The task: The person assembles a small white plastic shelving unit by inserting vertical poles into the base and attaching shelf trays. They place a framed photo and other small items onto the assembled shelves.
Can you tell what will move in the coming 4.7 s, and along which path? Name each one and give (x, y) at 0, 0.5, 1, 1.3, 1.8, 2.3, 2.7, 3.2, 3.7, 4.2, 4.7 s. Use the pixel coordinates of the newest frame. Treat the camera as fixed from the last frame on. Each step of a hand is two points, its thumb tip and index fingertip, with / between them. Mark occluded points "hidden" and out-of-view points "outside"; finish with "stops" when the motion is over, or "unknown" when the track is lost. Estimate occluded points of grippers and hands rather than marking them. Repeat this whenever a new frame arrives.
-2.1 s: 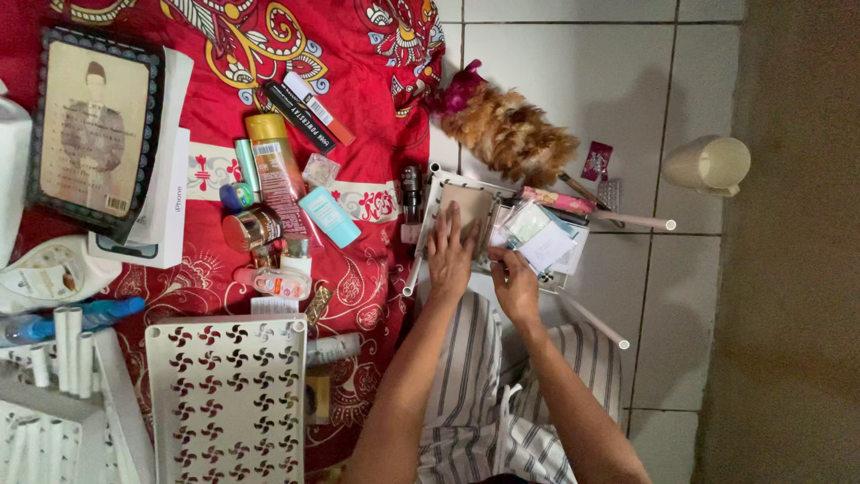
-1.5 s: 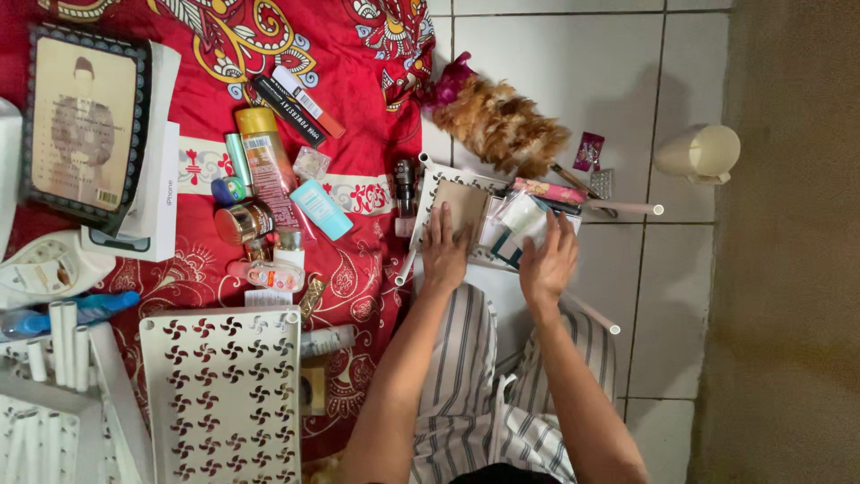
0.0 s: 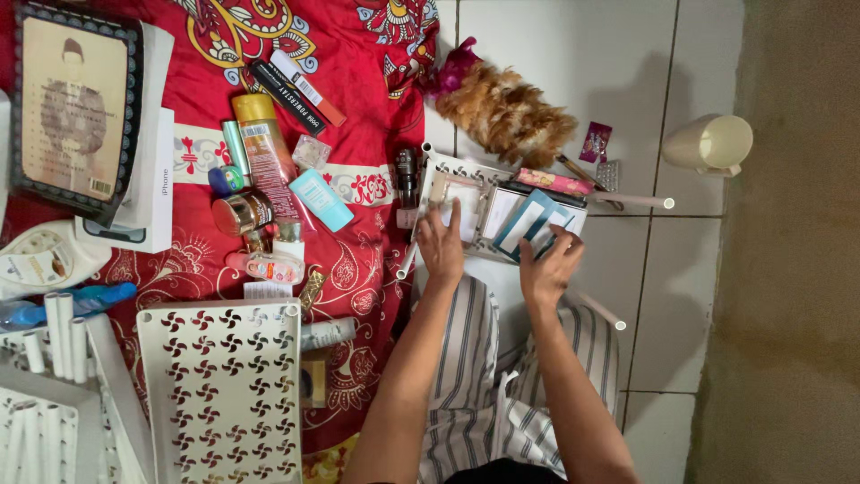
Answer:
teal card holder: (533, 226) (522, 230) (458, 211) (458, 211) (466, 208) (462, 206) (463, 207) (463, 205) (468, 202) stops
left hand: (445, 236)/(455, 200) (450, 251)/(446, 201) (455, 246)/(437, 207) (474, 240)/(446, 204) (472, 240)/(460, 196) (478, 242)/(455, 195) (464, 251)/(457, 202) (476, 246)/(466, 203) (488, 237)/(456, 190) stops
right hand: (522, 243)/(554, 227) (516, 241)/(533, 223) (471, 220)/(474, 188) (485, 230)/(484, 208) (506, 239)/(504, 211) (512, 251)/(512, 215) (542, 248)/(530, 213) (542, 243)/(528, 219) (537, 252)/(533, 213) stops

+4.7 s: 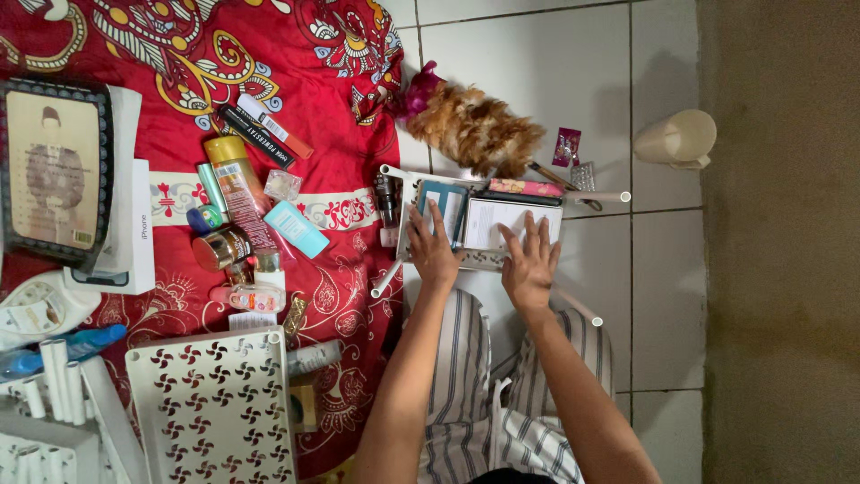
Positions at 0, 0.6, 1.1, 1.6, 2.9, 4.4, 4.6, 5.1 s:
silver pill blister pack: (582, 176) (582, 176) (582, 176) (582, 176) (613, 203) (441, 200) stops
left hand: (464, 252)/(429, 201) (460, 254)/(431, 206) (503, 260)/(483, 216) (535, 230)/(539, 212) (564, 207)/(574, 171) (438, 214)/(423, 197) (440, 215)/(424, 196) (441, 235)/(426, 215)
right hand: (510, 261)/(502, 225) (509, 260)/(502, 223) (536, 301)/(527, 292) (549, 265)/(548, 240) (617, 198)/(626, 194) (476, 273)/(474, 259) stops

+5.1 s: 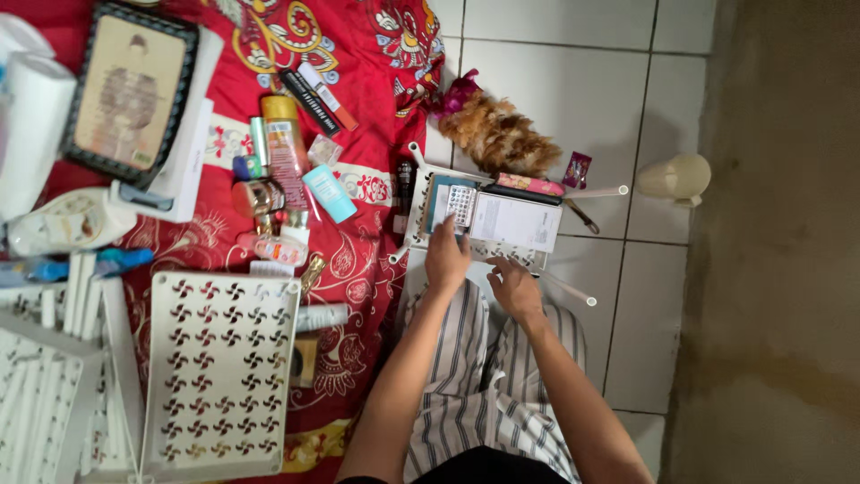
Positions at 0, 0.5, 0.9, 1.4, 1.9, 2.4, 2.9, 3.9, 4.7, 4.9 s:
white perforated shelf tray: (219, 374) (219, 374) (219, 374) (244, 403) (224, 399) (393, 270) (538, 247) (544, 252) (537, 239) (540, 242)
left hand: (464, 236)/(452, 216) (399, 292)/(377, 272) (264, 398)/(243, 392) outside outside (255, 332)/(233, 311) (422, 233)/(422, 206) (437, 240)/(431, 213) (427, 283)/(425, 263) (424, 281)/(426, 260)
right hand: (491, 275)/(489, 261) (416, 303)/(413, 290) (247, 358)/(241, 344) (266, 352)/(248, 329) (230, 347)/(218, 325) (509, 303)/(526, 259) (640, 340)/(658, 288) (476, 318)/(474, 294) (473, 298)/(458, 290) (471, 296)/(460, 290)

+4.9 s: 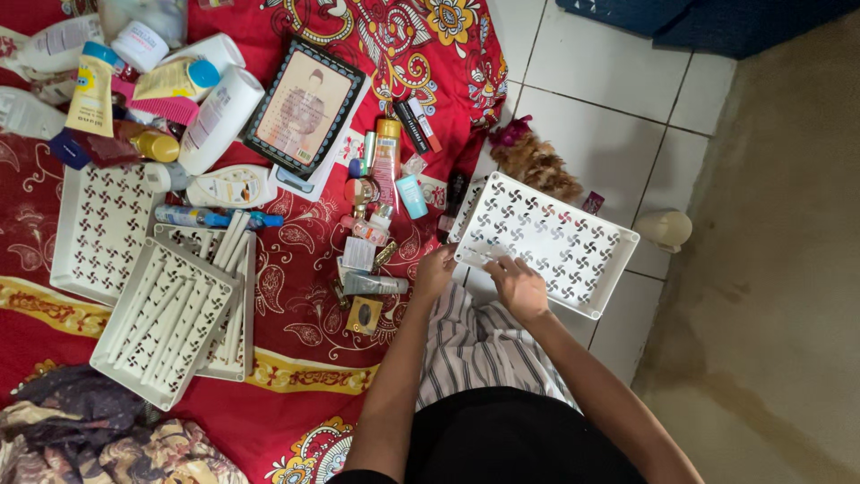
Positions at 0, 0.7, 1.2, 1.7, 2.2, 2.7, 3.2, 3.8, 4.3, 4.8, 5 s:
white perforated shelf tray: (546, 245) (545, 243) (545, 244) (545, 245) (538, 252) (540, 238) (541, 239) (547, 263) (529, 265) stops
left hand: (456, 258)/(459, 242) (453, 258)/(458, 244) (452, 261)/(458, 245) (453, 264)/(460, 251) (454, 217)/(456, 201) (478, 190)/(487, 181) (475, 190)/(483, 182) (520, 208)/(510, 178) (615, 248)/(617, 240) (610, 241)/(612, 230) (610, 241)/(616, 229)
right hand: (495, 274)/(487, 268) (478, 271)/(477, 265) (468, 270)/(472, 262) (469, 269)/(470, 266) (498, 208)/(499, 189) (493, 183)/(483, 175) (496, 186)/(484, 177) (553, 226)/(562, 202) (612, 263)/(611, 245) (610, 251)/(608, 241) (609, 251)/(606, 239)

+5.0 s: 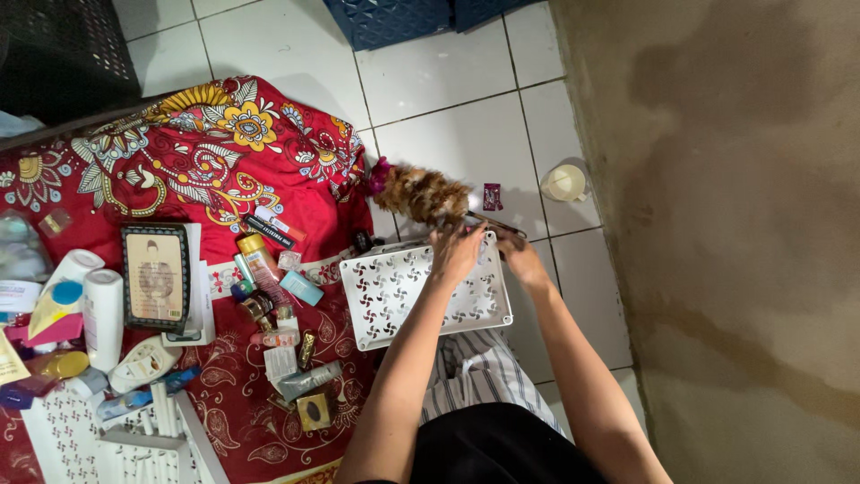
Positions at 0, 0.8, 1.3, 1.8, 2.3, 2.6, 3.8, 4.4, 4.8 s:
white perforated shelf tray: (426, 289) (431, 277) (429, 277) (429, 278) (435, 275) (428, 285) (388, 294) stops
grey cosmetic tube: (309, 380) (309, 380) (309, 380) (309, 380) (309, 380) (309, 380) (309, 380) (309, 380) (284, 384)
small pink-capped bottle: (275, 337) (275, 337) (275, 337) (275, 337) (275, 337) (275, 337) (245, 365) (229, 408) (244, 421)
left hand: (481, 237)/(484, 222) (502, 326)/(498, 313) (495, 317)/(495, 312) (430, 333)/(421, 329) (387, 345)/(378, 338) (377, 351)/(372, 345) (247, 400)/(219, 401) (231, 410)/(234, 403) (245, 416)/(249, 413)
right hand: (496, 241)/(492, 231) (528, 303)/(517, 295) (512, 306)/(514, 296) (502, 304)/(511, 292) (506, 301)/(515, 284) (464, 301)/(458, 289) (252, 372)/(238, 353) (263, 388)/(257, 372) (286, 394)/(268, 382)

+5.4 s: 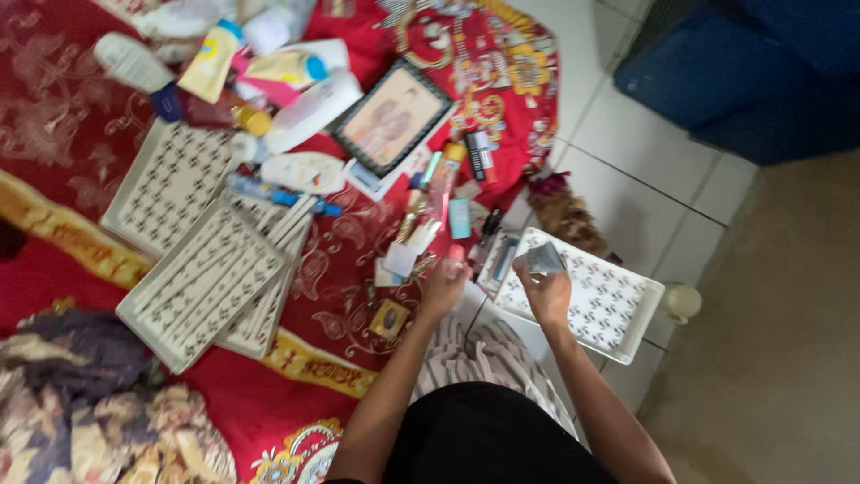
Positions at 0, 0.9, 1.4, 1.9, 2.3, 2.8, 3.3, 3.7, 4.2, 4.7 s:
grey cosmetic tube: (543, 261) (545, 248) (546, 247) (540, 245) (542, 241) (540, 240) (540, 239) hidden hidden hidden
small pink-capped bottle: (454, 261) (511, 276) (519, 266) (586, 270) (571, 252) (567, 251) (564, 254) (564, 254) hidden hidden
black-framed portrait: (392, 117) (392, 117) (392, 117) (392, 117) (392, 117) (392, 117) (392, 117) (392, 117) (406, 174) (401, 168)
left hand: (470, 269)/(460, 263) (519, 289)/(512, 271) (531, 280)/(522, 257) (532, 269)/(532, 232) (541, 255)/(545, 221) (538, 253)/(541, 223) (457, 262)/(447, 240) (403, 275)/(389, 262) (373, 236)/(352, 223) (362, 208)/(336, 215)
right hand: (517, 265)/(527, 260) (538, 253)/(562, 244) (527, 302)/(530, 281) (567, 271)/(581, 266) (553, 251)/(570, 246) (547, 254)/(568, 243) (495, 275)/(493, 273) (432, 251)/(430, 243) (427, 187)/(434, 155) (406, 154)/(427, 123)

